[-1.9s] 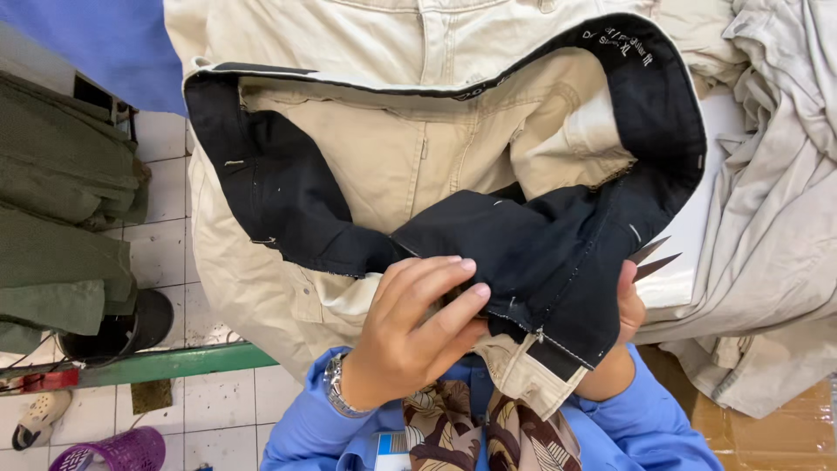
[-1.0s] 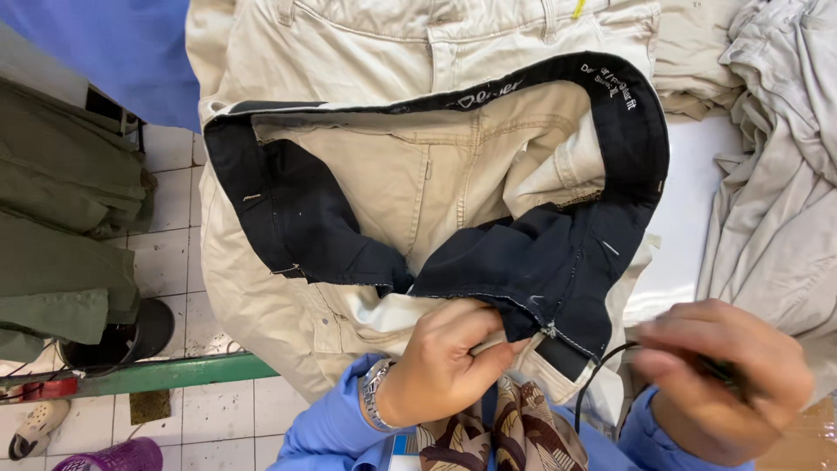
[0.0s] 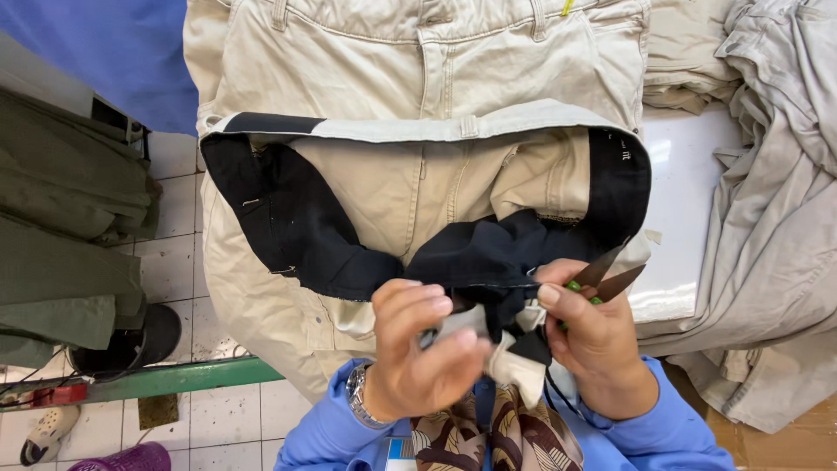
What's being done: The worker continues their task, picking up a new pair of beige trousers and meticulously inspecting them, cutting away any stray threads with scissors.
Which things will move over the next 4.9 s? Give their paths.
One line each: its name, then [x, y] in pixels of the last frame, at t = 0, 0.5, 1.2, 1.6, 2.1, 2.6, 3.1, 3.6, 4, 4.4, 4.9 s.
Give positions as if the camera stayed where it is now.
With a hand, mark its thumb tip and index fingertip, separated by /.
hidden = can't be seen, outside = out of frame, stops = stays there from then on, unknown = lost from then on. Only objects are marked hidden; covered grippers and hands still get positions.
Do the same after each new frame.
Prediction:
green-handled thread snips: [591, 288] [633, 343] [571, 335] [600, 324] [573, 342] [555, 356] [538, 359] [585, 320] [591, 262] [695, 238] [639, 289]
left hand: [483, 351]/[467, 343] [518, 348]/[518, 305] [535, 367]/[528, 323] [551, 361]/[520, 322] [556, 360]/[537, 315] [514, 358]/[511, 351] [491, 387]/[500, 370] [418, 296]/[416, 286] [452, 353]/[447, 315] [399, 332]/[414, 280] [415, 334]/[430, 299]
right hand: [546, 296]/[543, 297] [585, 366]/[565, 332] [574, 346]/[544, 293] [616, 336]/[584, 279] [611, 337]/[572, 319] [568, 371]/[528, 327] [553, 348]/[518, 337] [553, 341]/[531, 265] [564, 225]/[523, 236] [615, 179]/[640, 178] [586, 299]/[588, 280]

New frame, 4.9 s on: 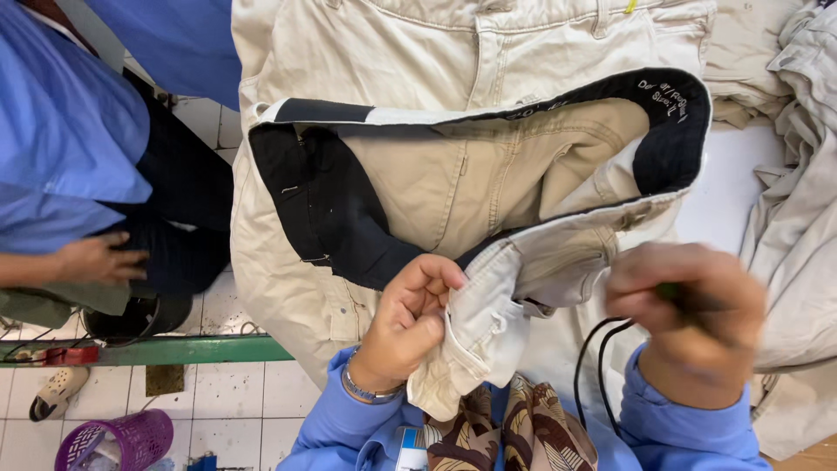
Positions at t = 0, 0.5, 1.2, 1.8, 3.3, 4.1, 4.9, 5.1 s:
beige trousers with black waistband lining: [458, 235] [459, 239] [457, 237] [457, 239] [454, 251] stops
green-handled thread snips: [687, 304] [572, 310] [649, 328] [597, 382] [756, 398] [611, 350] [599, 372] [576, 382]
left hand: [440, 327]/[459, 293] [524, 342]/[502, 302] [478, 320]/[467, 322] [489, 307]/[485, 317] [506, 323]/[503, 334] [511, 331]/[498, 342] stops
right hand: [627, 309]/[631, 289] [522, 319]/[542, 262] [603, 338]/[632, 317] [545, 364]/[538, 337] [687, 402]/[694, 414] [625, 359]/[587, 328] [603, 378]/[577, 343] [603, 378]/[564, 355]

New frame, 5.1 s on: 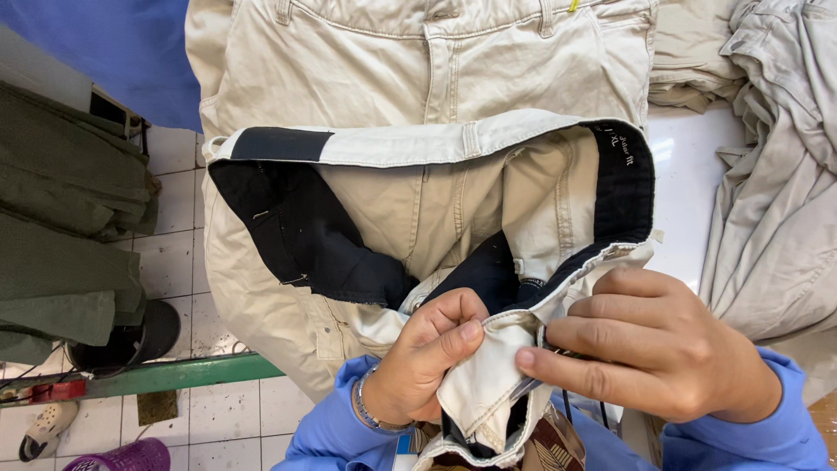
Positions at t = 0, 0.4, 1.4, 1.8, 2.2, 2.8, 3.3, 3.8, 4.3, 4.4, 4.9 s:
beige trousers with black waistband lining: [425, 255] [428, 260] [466, 251] [469, 279] [464, 277] [452, 276] [455, 282] [456, 277] [447, 299] [448, 304] [452, 283]
green-handled thread snips: [539, 377] [748, 321] [746, 301] [612, 275] [592, 225] [452, 305] [392, 373] [419, 349] [438, 284] [429, 262] [485, 250]
left hand: [481, 332]/[475, 343] [501, 379]/[509, 364] [237, 308]/[227, 302] [241, 345]/[238, 347] [329, 371]/[302, 327] [359, 367]/[344, 368] [376, 401]/[360, 385] [373, 396]/[348, 385] [353, 369]/[341, 363] [364, 377]/[368, 381] [315, 323]/[312, 307]
right hand: [564, 371]/[527, 352] [703, 336]/[731, 289] [701, 310]/[691, 298] [619, 273]/[592, 257] [562, 211]/[557, 200] [427, 269]/[401, 274] [419, 359]/[376, 339] [436, 353]/[415, 320] [392, 301]/[405, 303] [391, 276]/[401, 285] [447, 267]/[437, 236]

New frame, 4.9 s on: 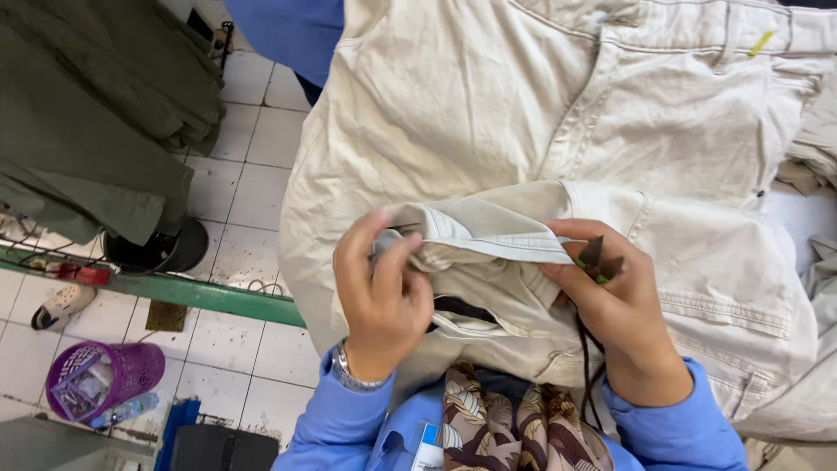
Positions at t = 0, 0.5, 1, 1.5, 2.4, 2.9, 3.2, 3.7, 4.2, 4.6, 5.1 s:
beige trousers with black waistband lining: [523, 288] [526, 300] [530, 313] [548, 295] [539, 303] [535, 300] [530, 300] [515, 265] [530, 270] [524, 278] [505, 261]
green-handled thread snips: [596, 266] [623, 275] [567, 270] [568, 402] [596, 345] [591, 342] [604, 345] [578, 269] [703, 311] [648, 311] [754, 298]
left hand: [413, 287]/[419, 270] [497, 350]/[500, 356] [519, 332]/[513, 342] [520, 321]/[518, 325] [509, 339]/[525, 328] [505, 340]/[513, 348] [499, 328]/[499, 330] [415, 200]/[415, 184] [537, 286]/[539, 275] [521, 314]/[543, 317] [636, 386]/[601, 334]
right hand: [549, 270]/[546, 237] [573, 282]/[595, 251] [527, 287]/[534, 276] [548, 346]/[555, 331] [599, 359]/[577, 306] [582, 358]/[564, 309] [585, 357]/[574, 296] [588, 265]/[583, 240] [644, 302]/[642, 293] [613, 289]/[619, 258] [700, 300]/[725, 255]

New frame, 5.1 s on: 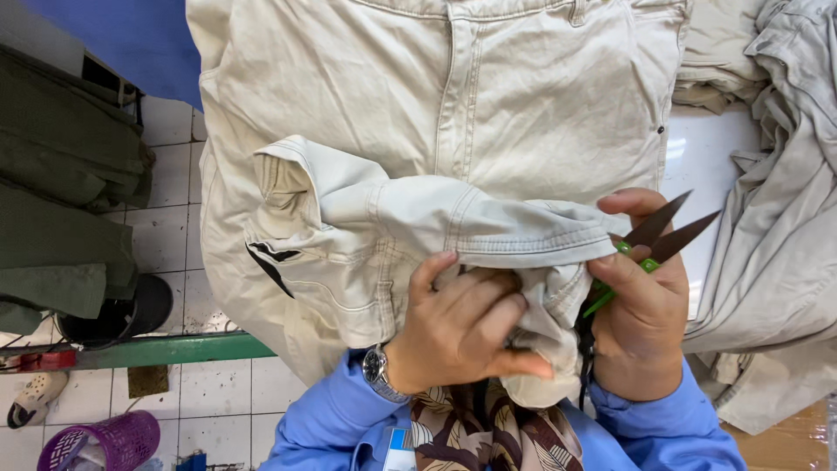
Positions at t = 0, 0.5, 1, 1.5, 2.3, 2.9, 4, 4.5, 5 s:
beige trousers with black waistband lining: [438, 255] [437, 252] [439, 264] [460, 264] [454, 259] [454, 268] [446, 264] stops
green-handled thread snips: [641, 253] [619, 255] [585, 266] [583, 404] [669, 361] [585, 346] [585, 410] [562, 344] [587, 331]
left hand: [546, 367]/[510, 322] [515, 363]/[497, 305] [531, 320]/[531, 342] [512, 313]/[512, 332] [489, 316]/[499, 333] [498, 340]/[502, 349] [492, 332]/[494, 334] [487, 333]/[493, 345] [488, 348]/[490, 335]
right hand: [593, 266]/[612, 214] [569, 264]/[585, 229] [534, 277]/[537, 267] [569, 346]/[562, 334] [615, 369]/[620, 336] [592, 363]/[561, 309] [532, 359]/[520, 348] [572, 359]/[547, 308] [557, 324]/[518, 305]

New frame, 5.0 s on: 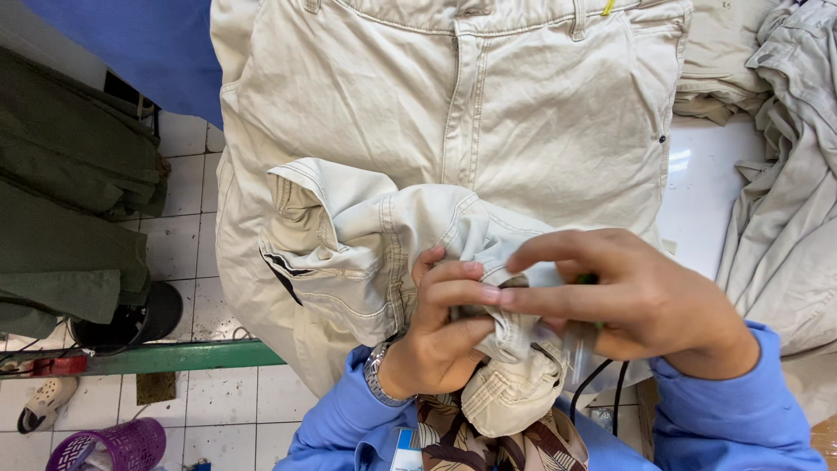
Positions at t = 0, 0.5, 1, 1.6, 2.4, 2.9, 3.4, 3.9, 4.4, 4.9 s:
beige trousers with black waistband lining: [445, 262] [422, 265] [449, 272] [474, 256] [466, 253] [479, 267] [469, 239] [454, 206] [459, 192] [479, 167]
green-handled thread snips: [582, 327] [477, 315] [699, 271] [561, 283] outside hidden hidden hidden hidden hidden
left hand: [487, 346]/[489, 334] [481, 338]/[504, 311] [466, 316]/[462, 324] [479, 166]/[473, 141] [374, 292]/[374, 251] [199, 289]/[195, 275] [110, 0]/outside [459, 264]/[465, 246] [468, 240]/[469, 237] [488, 219]/[481, 212]
right hand: [553, 321]/[515, 303] [454, 281]/[441, 305] [610, 316]/[615, 219] [548, 289]/[554, 228] [689, 440]/[731, 427] [762, 217]/[756, 185] [732, 19]/outside [505, 287]/[502, 268] [493, 299]/[487, 282] [486, 312]/[507, 277]

